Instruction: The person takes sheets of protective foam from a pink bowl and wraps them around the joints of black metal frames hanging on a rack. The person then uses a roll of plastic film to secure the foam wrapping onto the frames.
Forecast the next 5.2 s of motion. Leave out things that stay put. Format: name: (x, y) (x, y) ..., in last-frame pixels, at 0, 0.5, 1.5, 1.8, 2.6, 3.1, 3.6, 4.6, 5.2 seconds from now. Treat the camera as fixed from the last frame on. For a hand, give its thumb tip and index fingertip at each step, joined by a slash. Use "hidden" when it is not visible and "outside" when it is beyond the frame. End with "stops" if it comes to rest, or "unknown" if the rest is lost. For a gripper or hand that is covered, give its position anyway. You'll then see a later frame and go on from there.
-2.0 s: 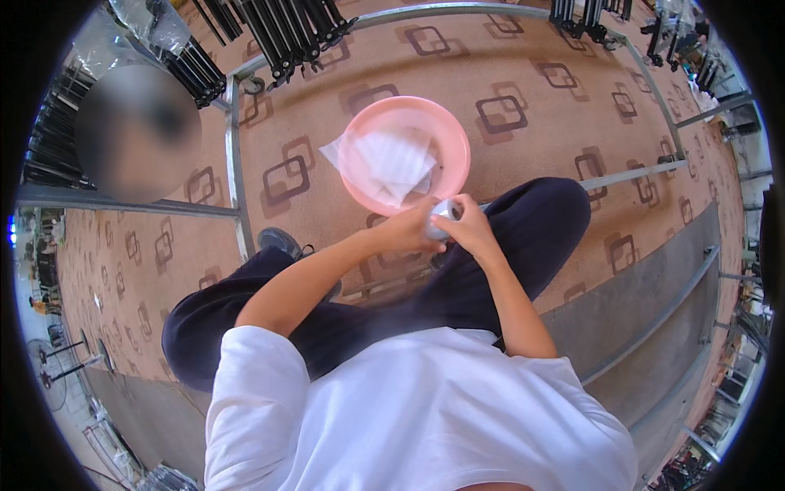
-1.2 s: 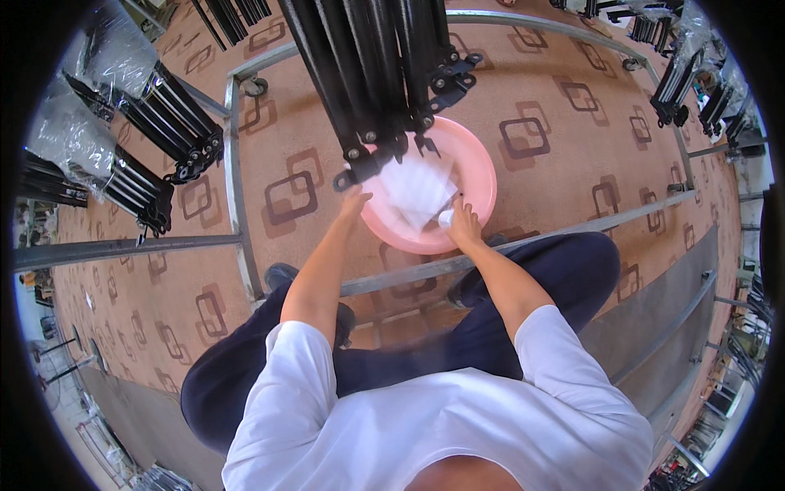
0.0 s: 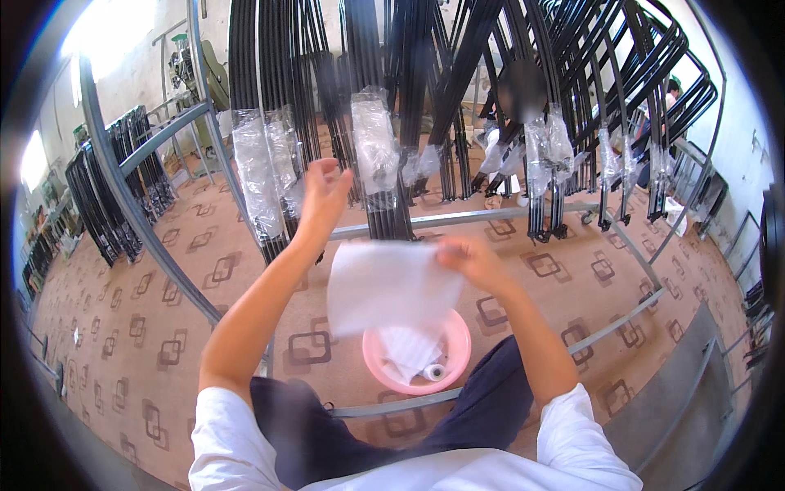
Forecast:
white foam sheet: (392, 288) (386, 217) (479, 219) (443, 209) (387, 248) (383, 229) (381, 225) (372, 217) (343, 205)
black metal frame bundle with riveted joint: (324, 123) (370, 114) (377, 145) (353, 151) (349, 151) (349, 153) (355, 154) (348, 154) (340, 153)
black metal frame bundle with film-covered joint: (375, 145) (426, 121) (404, 125) stops
left hand: (335, 174)/(335, 166) (395, 146)/(377, 135) (340, 127)/(398, 124) (355, 152)/(374, 148) (340, 156)/(362, 154) (334, 197)/(339, 173) (345, 187)/(352, 164) (334, 189)/(332, 189) (314, 154)/(315, 163)
right hand: (439, 260)/(433, 261) (433, 211)/(427, 210) (470, 199)/(464, 197) (474, 192)/(475, 189) (383, 201)/(392, 202) (372, 184)/(359, 174) (375, 188)/(364, 175) (369, 159)/(371, 164) (357, 150)/(359, 150)

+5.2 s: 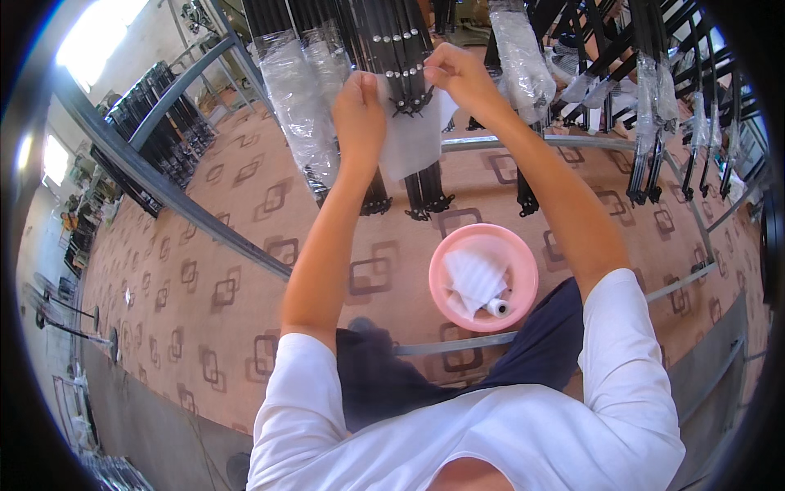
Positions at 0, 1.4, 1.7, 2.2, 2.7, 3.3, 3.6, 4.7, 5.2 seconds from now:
white foam sheet: (411, 137) (407, 111) (413, 99) (386, 83) (379, 87) (388, 69) (388, 64) (424, 121) hidden
black metal frame bundle with riveted joint: (402, 74) (397, 72) (426, 69) (421, 67) (410, 70) (395, 89) (397, 95) (424, 117) (418, 153)
left hand: (371, 79)/(373, 89) (379, 43)/(390, 48) (387, 59)/(397, 56) (390, 61)/(372, 45) (377, 68)/(356, 55) (415, 62)/(399, 61) (396, 78)/(401, 73) (435, 83)/(437, 65) unknown
right hand: (427, 71)/(429, 71) (449, 29)/(451, 20) (418, 27)/(408, 24) (390, 39)/(386, 37) (405, 88)/(397, 70) (390, 78)/(385, 70) (414, 57)/(413, 63) (439, 87)/(431, 84) (487, 296)/(489, 296)

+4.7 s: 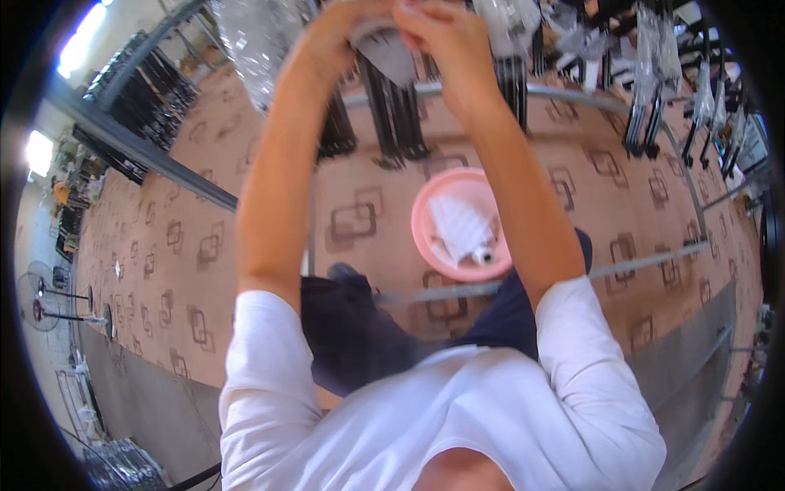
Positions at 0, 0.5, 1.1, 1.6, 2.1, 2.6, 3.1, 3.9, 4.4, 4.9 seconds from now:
roll of plastic film: (482, 255) (482, 255) (465, 251) (462, 254) (464, 193) outside outside outside outside outside
white foam sheet: (386, 47) hidden hidden (371, 75) (379, 57) outside (363, 1) outside outside outside
black metal frame bundle with riveted joint: (386, 43) (380, 81) (374, 124) (373, 99) (376, 72) (349, 7) (363, 8) (373, 2) (390, 1) outside
right hand: (400, 9)/(394, 10) (469, 242)/(472, 242) (472, 254)/(480, 239) (454, 253)/(449, 238) (482, 215)/(457, 181) outside outside outside outside outside

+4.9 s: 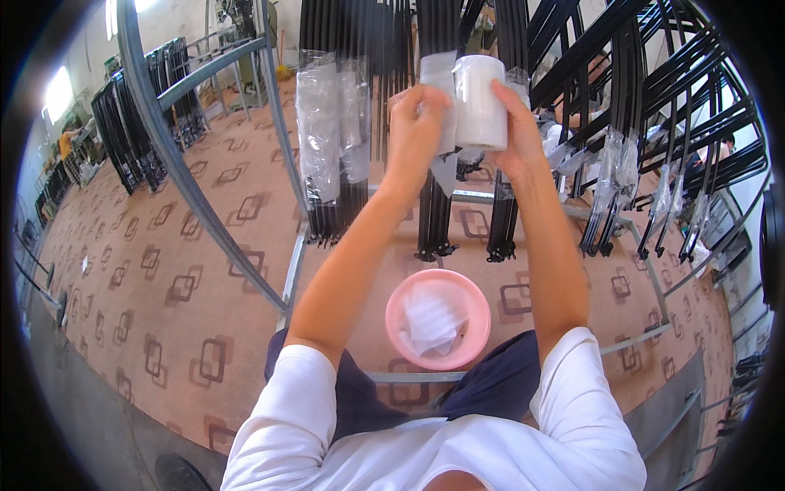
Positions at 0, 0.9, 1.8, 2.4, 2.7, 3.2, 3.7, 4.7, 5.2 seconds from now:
roll of plastic film: (480, 103) (486, 98) (475, 123) (471, 123) (490, 127) (466, 79) (465, 91) (481, 97) (483, 111)
white foam sheet: (439, 113) (439, 108) (409, 116) (412, 90) (441, 100) (432, 124) (435, 128) (444, 126) (447, 132)
black metal frame bundle with riveted joint: (439, 123) (442, 117) (434, 122) (410, 125) (440, 120) (431, 118) (436, 122) (447, 126) (447, 126)
left hand: (441, 100)/(438, 97) (459, 127)/(427, 72) (418, 139)/(417, 108) (438, 138)/(441, 118) (449, 144)/(447, 110) (450, 137)/(453, 104) (434, 82)/(438, 86) (422, 78)/(422, 83) (443, 84)/(435, 83)
right hand: (499, 82)/(472, 82) (514, 80)/(485, 72) (503, 102)/(463, 92) (514, 115)/(474, 93) (524, 114)/(483, 94) (484, 67)/(461, 66) (476, 72)/(461, 71) (484, 65)/(469, 71) (487, 81)/(477, 83)

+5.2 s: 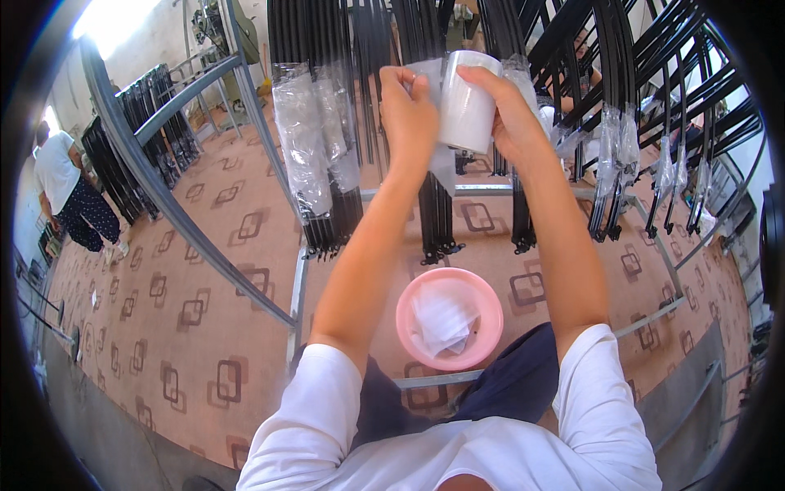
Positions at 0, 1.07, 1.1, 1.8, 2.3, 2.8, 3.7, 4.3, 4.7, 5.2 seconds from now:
roll of plastic film: (469, 102) (425, 105) (425, 105) (442, 83) (413, 104) (411, 105) (419, 68) (331, 73) (334, 80) (388, 56)
white foam sheet: (434, 129) (384, 133) (382, 133) (372, 129) (366, 131) (371, 132) (383, 126) (374, 126) (379, 127) (395, 145)
black metal frame bundle with riveted joint: (432, 126) (432, 126) (432, 126) (369, 125) (363, 129) (369, 131) (378, 123) (373, 119) (379, 120) (396, 131)
left hand: (423, 78)/(414, 79) (364, 72)/(355, 80) (366, 73)/(356, 81) (363, 74)/(374, 84) (366, 72)/(373, 79) (380, 78)/(386, 79) (384, 70)/(376, 79) (372, 69)/(360, 77) (354, 70)/(358, 79) (414, 28)/(394, 44)
right hand: (468, 70)/(458, 73) (432, 70)/(423, 73) (431, 70)/(422, 73) (435, 51)/(424, 58) (420, 61)/(407, 68) (421, 64)/(408, 68) (387, 64)/(389, 67) (372, 58)/(356, 69) (373, 96)/(372, 85) (393, 96)/(397, 81)

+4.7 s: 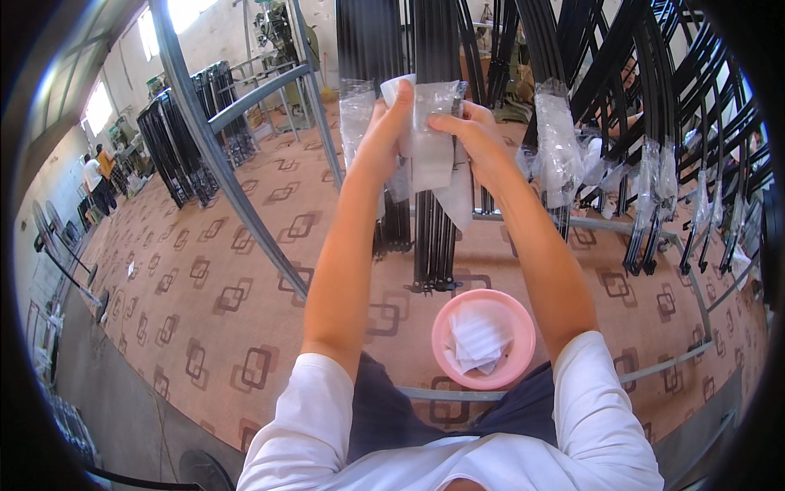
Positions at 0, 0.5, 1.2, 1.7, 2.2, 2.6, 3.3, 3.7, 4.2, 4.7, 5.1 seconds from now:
roll of plastic film: (397, 101) (447, 85) (481, 110) (495, 115) (460, 121) (432, 127) (410, 132) (381, 141) (434, 120) (453, 79) (512, 85)
white foam sheet: (435, 147) (449, 165) (441, 150) (434, 146) (456, 145) (489, 145) (474, 149) (464, 149) (454, 171) (472, 167) (489, 161)
black metal frame bundle with riveted joint: (437, 141) (450, 153) (436, 142) (434, 140) (456, 139) (490, 142) (475, 144) (464, 143) (449, 155) (471, 160) (486, 155)
left hand: (416, 94)/(419, 101) (469, 63)/(451, 74) (439, 92)/(429, 84) (438, 91)/(451, 104) (442, 108)/(437, 103) (468, 123)/(417, 80) (438, 135)/(419, 124) (418, 148)/(389, 130) (462, 146)/(421, 112) (439, 37)/(438, 71) (471, 106)/(483, 105)
right hand: (432, 119)/(431, 109) (449, 121)/(454, 107) (488, 105)/(469, 107) (493, 111)/(487, 113) (452, 117)/(442, 130) (472, 122)/(456, 130) (471, 131)/(466, 120) (453, 85)/(445, 92) (445, 64)/(447, 73) (453, 65)/(440, 66) (519, 58)/(491, 66)

